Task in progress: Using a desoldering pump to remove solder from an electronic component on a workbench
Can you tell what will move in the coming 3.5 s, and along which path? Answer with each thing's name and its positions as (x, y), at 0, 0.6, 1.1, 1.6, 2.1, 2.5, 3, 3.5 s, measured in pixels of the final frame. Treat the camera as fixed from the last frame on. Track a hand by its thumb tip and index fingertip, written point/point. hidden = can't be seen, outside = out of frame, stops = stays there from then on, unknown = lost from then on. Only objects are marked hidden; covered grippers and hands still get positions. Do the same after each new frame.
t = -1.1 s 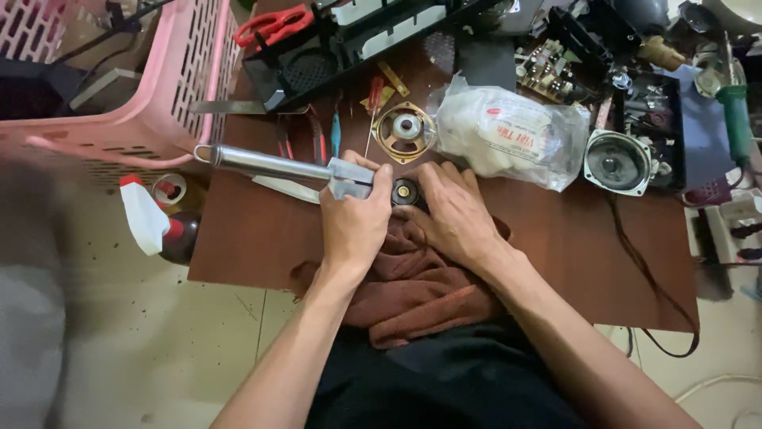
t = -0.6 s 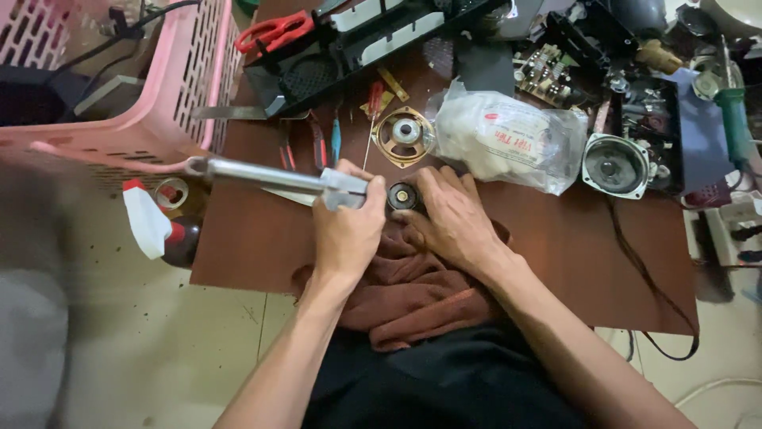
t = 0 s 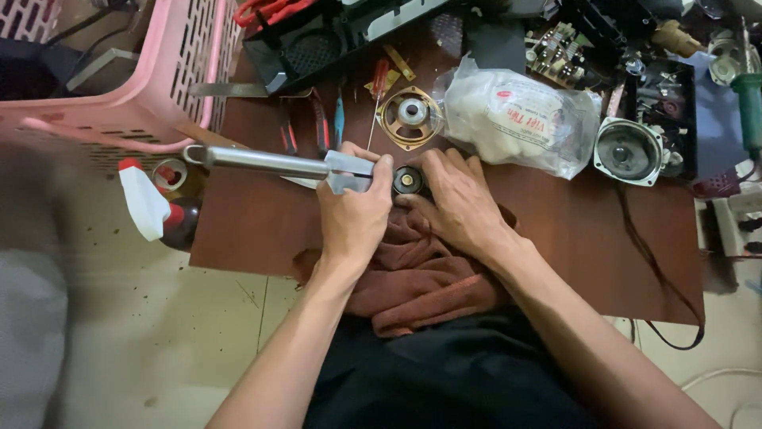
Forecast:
silver metal tool with tubular handle: (292, 164) (300, 157) (300, 172) (291, 180) (293, 179) (299, 164) (298, 165) (265, 188)
left hand: (383, 160)/(380, 165) (387, 154)/(381, 158) (386, 167)/(381, 172) (380, 162)/(379, 170) (382, 164)/(379, 171) (385, 157)/(382, 164) (382, 155)/(378, 162) (361, 155)/(357, 155)
right hand: (407, 201)/(414, 168) (408, 204)/(414, 169) (408, 202)/(416, 172) (407, 203)/(414, 171) (407, 203)/(413, 171) (409, 204)/(421, 175) (408, 203)/(414, 173) (409, 188)/(402, 140)

